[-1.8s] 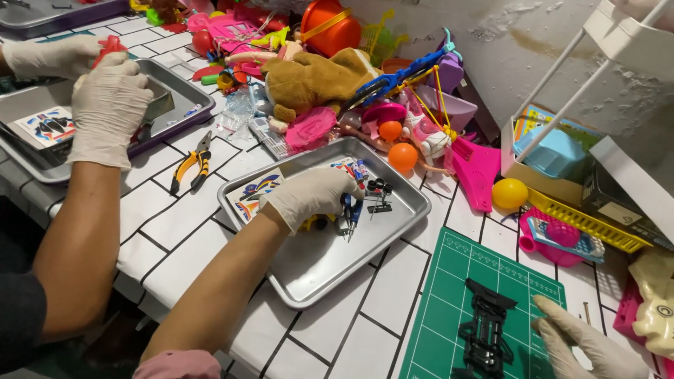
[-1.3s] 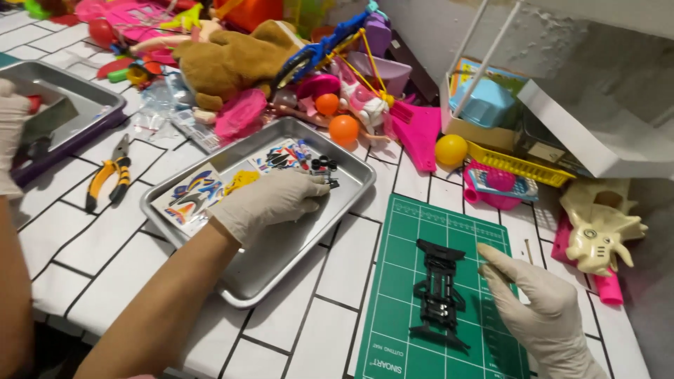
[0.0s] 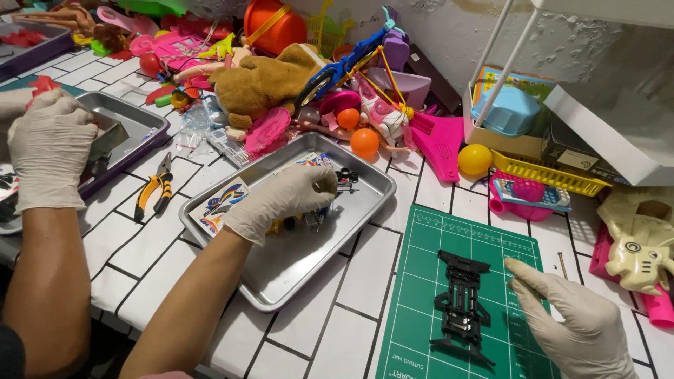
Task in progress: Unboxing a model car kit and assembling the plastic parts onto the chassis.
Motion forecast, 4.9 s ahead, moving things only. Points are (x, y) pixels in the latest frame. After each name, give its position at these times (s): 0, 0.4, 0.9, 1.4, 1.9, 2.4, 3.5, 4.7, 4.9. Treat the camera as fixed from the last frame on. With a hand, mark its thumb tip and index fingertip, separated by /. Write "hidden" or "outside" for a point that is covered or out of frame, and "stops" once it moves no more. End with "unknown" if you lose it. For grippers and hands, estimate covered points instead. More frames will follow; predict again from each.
left hand: (327, 195)/(331, 194) (341, 193)/(345, 185) (343, 191)/(347, 192) (397, 215)/(405, 214) (474, 272)/(480, 273) (475, 282)/(482, 276) (450, 294)/(452, 251) (451, 295)/(452, 261) (451, 295)/(453, 261)
right hand: (513, 286)/(512, 260) (512, 286)/(510, 261) (515, 287)/(514, 263) (502, 290)/(503, 265) (476, 299)/(481, 276) (488, 288)/(486, 278) (475, 274)/(472, 272) (465, 270)/(464, 273) (464, 272)/(462, 272)

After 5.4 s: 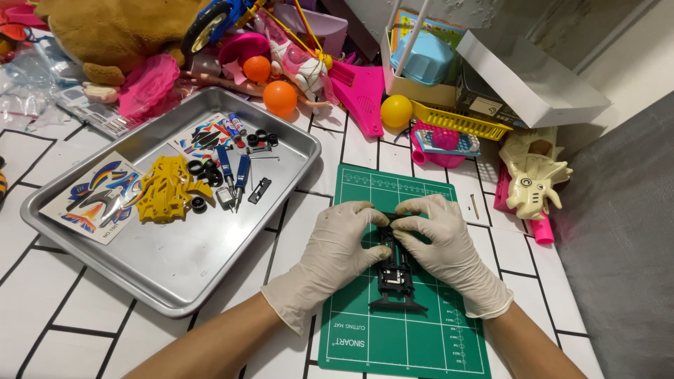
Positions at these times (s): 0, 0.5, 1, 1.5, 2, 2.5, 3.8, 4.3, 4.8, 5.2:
small flat black plastic cover: (259, 189) (259, 189) (259, 189) (259, 189) (259, 189) hidden (393, 231) (402, 223) (395, 225) (393, 226)
left hand: (389, 252)/(385, 221) (389, 253)/(384, 225) (385, 253)/(383, 230) (387, 254)/(385, 229) (382, 234)/(383, 217) (271, 174)/(284, 171) (392, 232)/(396, 220) (382, 219)/(392, 194) (381, 246)/(392, 218) (377, 246)/(388, 222)
right hand: (395, 226)/(395, 229) (397, 234)/(396, 230) (398, 233)/(398, 231) (400, 237)/(395, 227) (409, 224)/(405, 211) (436, 206)/(434, 193) (409, 239)/(412, 231) (418, 223)/(416, 221) (412, 229)/(406, 226) (411, 230)/(405, 228)

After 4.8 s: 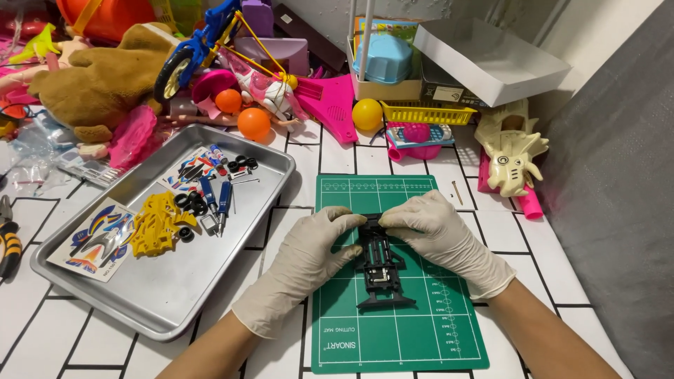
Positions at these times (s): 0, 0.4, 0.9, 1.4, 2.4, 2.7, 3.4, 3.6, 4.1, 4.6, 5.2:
left hand: (358, 247)/(363, 218) (356, 248)/(362, 223) (357, 246)/(362, 223) (357, 246)/(364, 222) (360, 248)/(362, 226) (357, 247)/(360, 224) (356, 246)/(362, 228) (357, 247)/(365, 220) (348, 236)/(352, 217) (345, 229)/(341, 222) (279, 179)/(262, 204)
right hand: (387, 225)/(379, 224) (387, 227)/(380, 226) (386, 229)/(383, 229) (386, 230)/(382, 228) (384, 227)/(379, 225) (381, 226)/(377, 225) (378, 226)/(375, 225) (381, 227)/(375, 225) (390, 218)/(381, 200) stops

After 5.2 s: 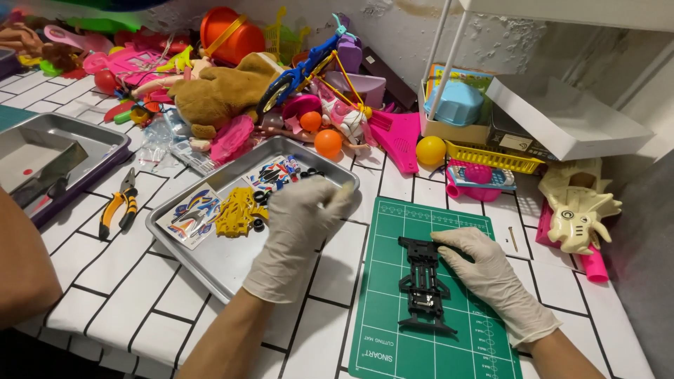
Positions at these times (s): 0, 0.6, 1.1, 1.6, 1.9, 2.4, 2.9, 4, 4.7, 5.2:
thin metal axle: (314, 190) (314, 190) (314, 190) hidden hidden hidden hidden (429, 227) hidden hidden
left hand: (350, 191)/(331, 210) (302, 205)/(309, 198) (295, 211)/(307, 197) (295, 210)/(303, 204) (302, 210)/(308, 205) (302, 212)/(307, 208) (327, 188)/(332, 181) (416, 225)/(426, 220) (302, 177)/(296, 164) (329, 182)/(330, 167)
right hand: (441, 248)/(433, 234) (441, 248)/(433, 236) (439, 249)/(432, 235) (439, 249)/(431, 236) (439, 250)/(431, 237) (439, 249)/(431, 236) (440, 249)/(431, 235) (431, 255)/(433, 232) (461, 239)/(448, 231) (452, 240)/(445, 228)

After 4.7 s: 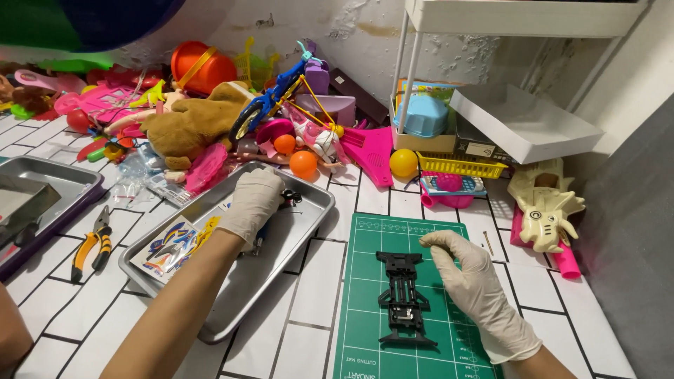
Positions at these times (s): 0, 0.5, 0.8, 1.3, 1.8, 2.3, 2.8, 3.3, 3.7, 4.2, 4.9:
small black wheel: hidden (303, 190) (385, 246) (382, 253) (389, 262) (392, 265) (390, 270) (389, 274) (391, 270) (392, 271) hidden
left hand: (281, 200)/(274, 187) (304, 204)/(303, 189) (391, 258)/(399, 236) (387, 263)/(389, 240) (394, 275)/(397, 252) (395, 279)/(396, 255) (396, 282)/(399, 261) (395, 289)/(398, 267) (395, 282)/(397, 262) (395, 277)/(398, 266) (387, 291)/(395, 274)
right hand: (435, 249)/(422, 242) (426, 251)/(418, 240) (422, 253)/(415, 247) (413, 263)/(406, 257) (408, 269)/(405, 264) (408, 271)/(404, 265) (409, 273)/(399, 279) (407, 276)/(398, 278) (414, 273)/(402, 270) (416, 272)/(405, 269) (407, 280)/(396, 283)

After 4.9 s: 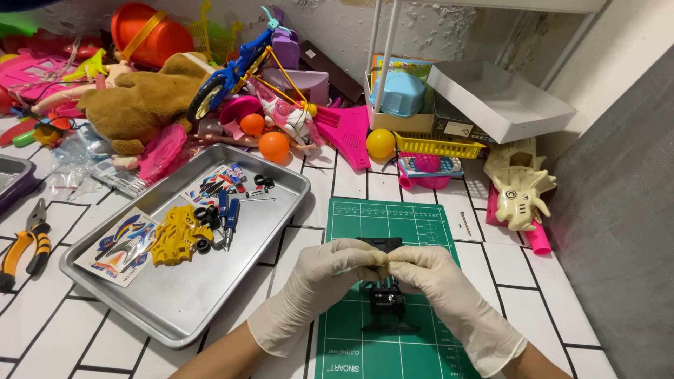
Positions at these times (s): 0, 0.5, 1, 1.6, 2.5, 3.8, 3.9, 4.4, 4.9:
thin metal axle: hidden hidden hidden hidden hidden (377, 265) (378, 266) (388, 263) (397, 261)
left hand: (370, 280)/(378, 262) (373, 276)/(376, 267) (375, 286)/(380, 262) (376, 270)/(378, 249) (370, 264)/(374, 266) (377, 276)/(375, 256) (378, 278)/(376, 256) (379, 273)/(381, 258) (370, 269)/(374, 247)
right hand: (389, 266)/(378, 271) (394, 264)/(383, 260) (387, 265)/(371, 265) (389, 265)/(382, 257) (392, 265)/(384, 263) (395, 267)/(384, 262) (397, 264)/(387, 263) (386, 272)/(373, 266) (387, 268)/(379, 254)

